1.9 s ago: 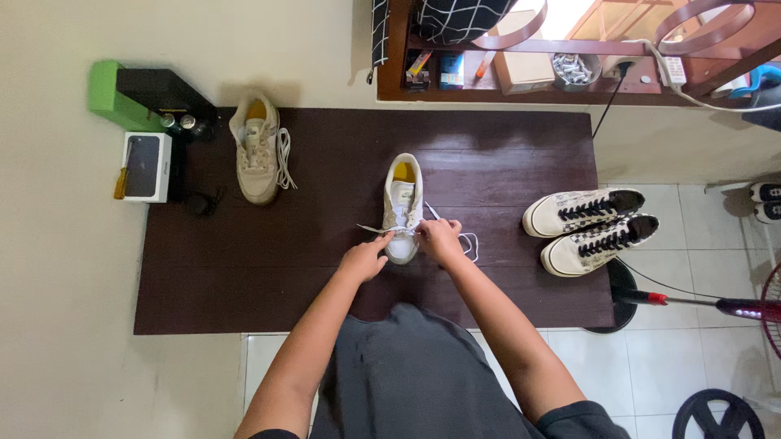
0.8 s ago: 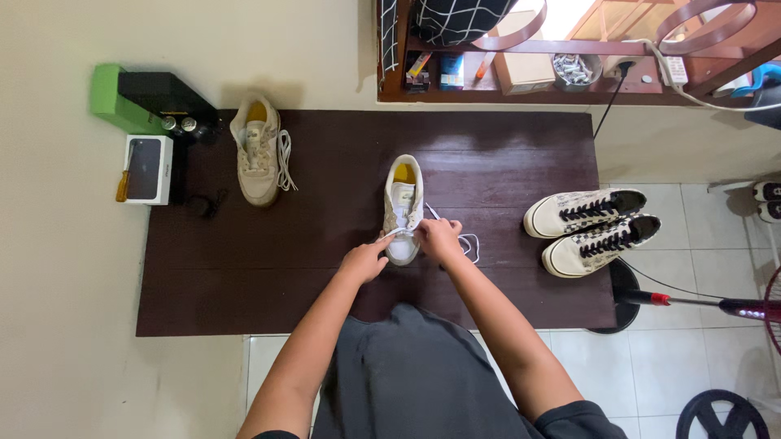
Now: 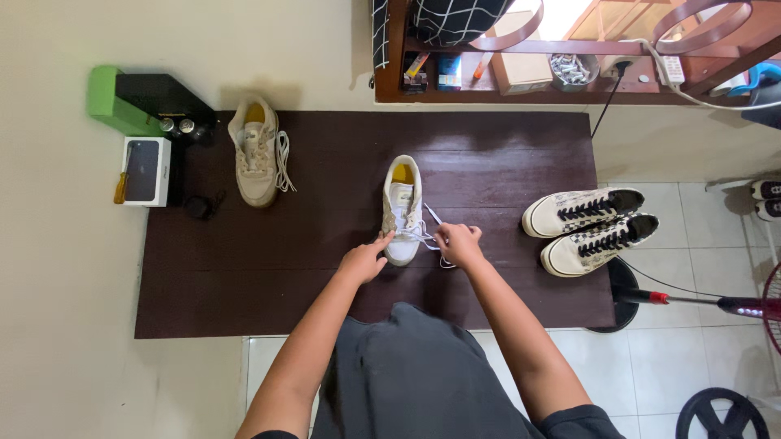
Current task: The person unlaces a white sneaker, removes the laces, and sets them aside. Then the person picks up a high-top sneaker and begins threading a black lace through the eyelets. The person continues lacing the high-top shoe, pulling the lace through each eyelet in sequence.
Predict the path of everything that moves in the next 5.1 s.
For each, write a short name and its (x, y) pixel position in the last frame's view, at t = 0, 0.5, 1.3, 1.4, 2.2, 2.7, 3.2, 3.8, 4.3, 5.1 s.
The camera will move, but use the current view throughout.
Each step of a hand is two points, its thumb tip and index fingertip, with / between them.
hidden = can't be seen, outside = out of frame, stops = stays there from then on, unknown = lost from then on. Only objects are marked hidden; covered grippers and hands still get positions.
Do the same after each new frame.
white shoelace: (431, 238) (426, 227) (460, 243) (460, 243) (433, 232) (431, 230) (426, 231) (422, 231) (405, 233) (408, 230)
left hand: (383, 260)/(393, 231) (382, 260)/(393, 230) (388, 242)/(391, 240) (390, 239)/(392, 237) (388, 233)/(379, 239) (380, 240)/(375, 243) (377, 234)/(371, 232) (379, 237)/(374, 239) (357, 249)/(354, 245) (375, 233)/(372, 235)
right hand: (437, 237)/(438, 237) (421, 238)/(421, 236) (419, 247)/(410, 225) (413, 252)/(404, 225) (415, 255)/(406, 232) (418, 256)/(411, 231) (417, 260)/(406, 236) stops

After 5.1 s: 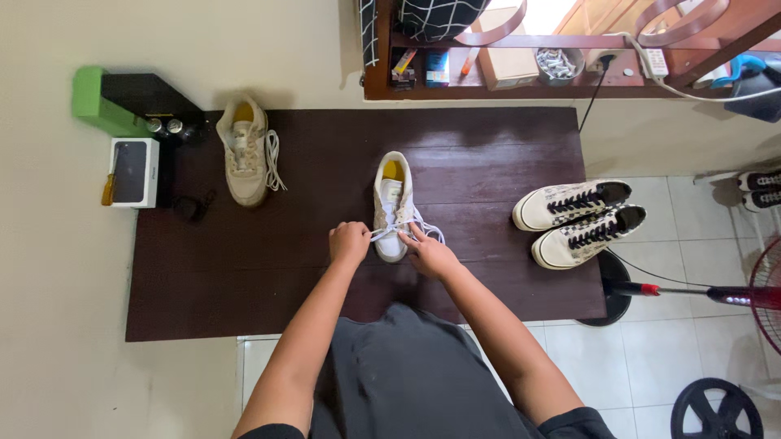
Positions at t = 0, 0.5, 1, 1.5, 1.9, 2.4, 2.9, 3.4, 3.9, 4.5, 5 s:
white shoelace: (400, 228) (389, 232) (394, 230) (370, 238) (378, 232) (371, 238) (368, 240) (333, 253) (352, 245) (328, 248) (364, 243)
left hand: (368, 232)/(365, 234) (345, 244)/(341, 242) (379, 235)/(374, 236) (342, 245)/(337, 247) (373, 237)/(367, 226) (359, 240)/(355, 238) (347, 246)/(340, 235) (376, 237)/(371, 236) (338, 248)/(331, 245) (380, 239)/(375, 237) (359, 245)/(355, 245)

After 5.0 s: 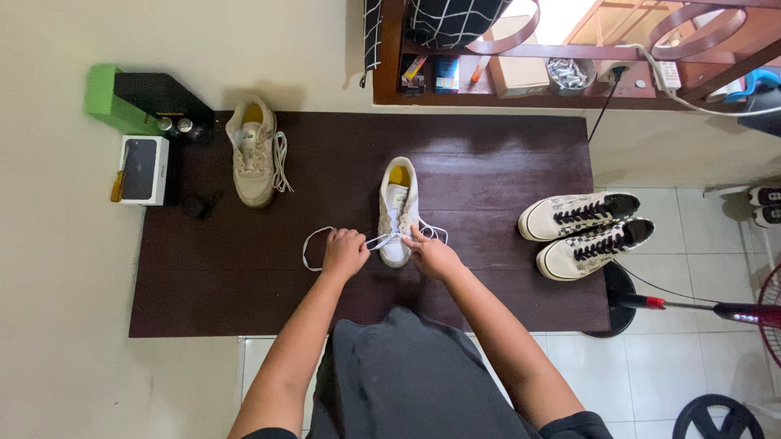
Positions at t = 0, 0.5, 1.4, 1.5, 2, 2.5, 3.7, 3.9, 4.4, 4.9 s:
white shoelace: (369, 244) (363, 246) (330, 252) (330, 252) (330, 252) (427, 237) (430, 236) (422, 237) (456, 243) (454, 243)
left hand: (363, 246)/(360, 245) (360, 238)/(359, 238) (385, 257)/(391, 222) stops
right hand: (415, 258)/(402, 238) (415, 258)/(403, 238) (400, 238)/(404, 234) (402, 238)/(407, 233) (409, 236)/(413, 236) (455, 239)/(461, 232) (450, 240)/(454, 234) (420, 243)/(420, 231) (413, 238)/(417, 235) (407, 243)/(414, 240)

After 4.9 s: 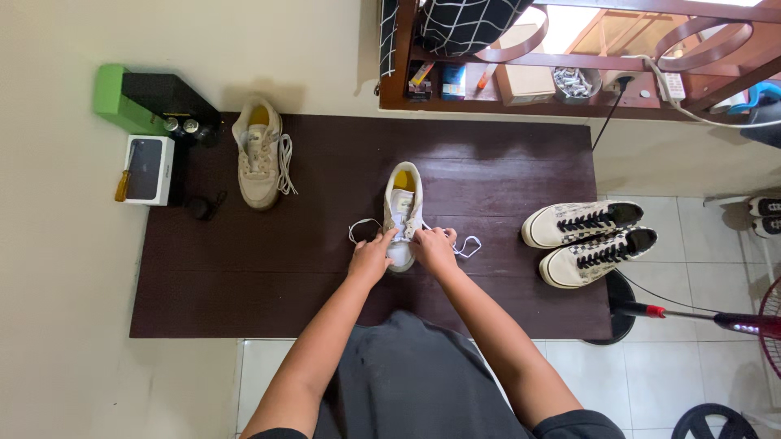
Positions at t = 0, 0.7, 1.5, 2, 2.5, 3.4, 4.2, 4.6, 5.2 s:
white sneaker with yellow insole: (403, 215) (401, 217) (403, 215) (403, 215) (402, 215) (404, 214) (402, 215) (399, 209) (339, 174)
white shoelace: (459, 246) (432, 239) (440, 241) (471, 246) (469, 244) (468, 247) (445, 238) (466, 240) (466, 240)
left hand: (392, 262)/(395, 230) (392, 263)/(394, 230) (392, 262)/(396, 230) (392, 261)/(395, 228) (392, 261)/(395, 228) (392, 262)/(395, 229) (391, 262)/(395, 227) (398, 257)/(374, 211) (355, 219)/(336, 188)
right hand: (412, 245)/(418, 242) (442, 243)/(445, 229) (450, 241)/(455, 240) (413, 244)/(418, 233) (431, 241)/(432, 241) (410, 240)/(414, 237) (455, 236)/(464, 229) (404, 240)/(420, 207) (358, 218)/(371, 174)

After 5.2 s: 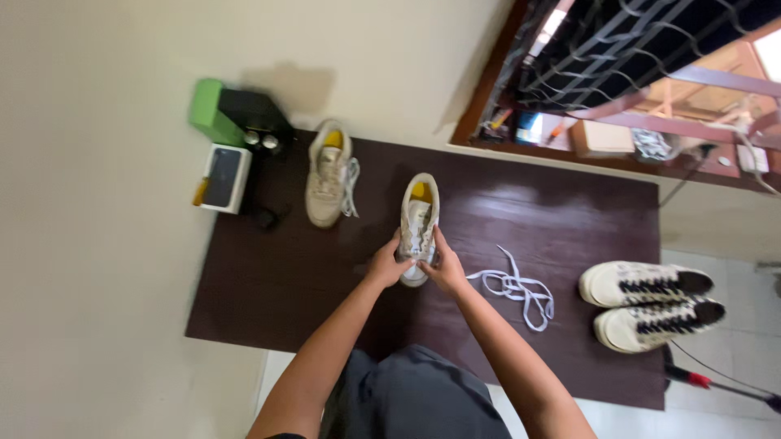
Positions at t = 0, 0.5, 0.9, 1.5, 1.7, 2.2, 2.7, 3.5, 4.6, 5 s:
white sneaker with yellow insole: (419, 228) (376, 184) (367, 170) (363, 175) stops
white shoelace: (517, 290) (517, 290) (517, 290) (517, 290) (491, 239) (457, 260) (467, 286) (485, 277) (431, 297) (424, 306)
left hand: (414, 262)/(399, 228) (381, 224)/(366, 190) (372, 213)/(357, 181) (375, 218)/(373, 203) (396, 235)/(395, 223) (431, 256)/(421, 240) (442, 276)/(429, 274) (445, 274)/(448, 277) (427, 302)/(436, 304) (435, 303)/(442, 313)
right hand: (420, 263)/(438, 221) (384, 223)/(405, 183) (373, 212)/(393, 173) (407, 229)/(415, 204) (430, 241)/(433, 226) (472, 265)/(474, 253) (485, 275)/(485, 269) (468, 287)/(463, 286) (437, 302)/(432, 302) (443, 305)/(437, 307)

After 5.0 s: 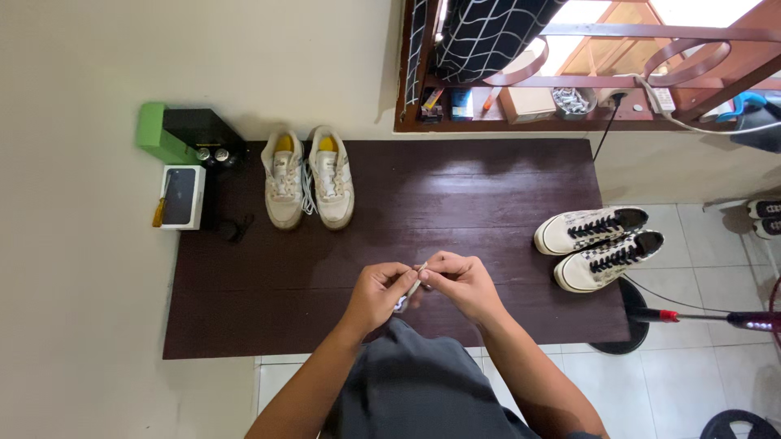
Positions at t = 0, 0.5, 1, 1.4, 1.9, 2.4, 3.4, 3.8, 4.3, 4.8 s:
white shoelace: (410, 289) (438, 278) (437, 256) (442, 266) (440, 241) (437, 252) (435, 248) (417, 263) (439, 253) (421, 240)
left hand: (415, 273)/(423, 283) (434, 267)/(437, 277) (391, 259)/(389, 273) (427, 262)/(421, 274) (369, 239)/(370, 250) (355, 213)/(354, 222) (435, 252)/(447, 251) (388, 215)/(397, 230) (407, 240)/(404, 224) (410, 225)/(416, 242)
right hand: (422, 273)/(417, 276) (445, 256)/(436, 257) (561, 211)/(552, 219) (453, 272)/(453, 271) (502, 246)/(501, 255) (469, 264)/(468, 271) (437, 243)/(431, 238) (418, 272)/(417, 282) (437, 250)/(448, 266) (445, 239)/(450, 250)

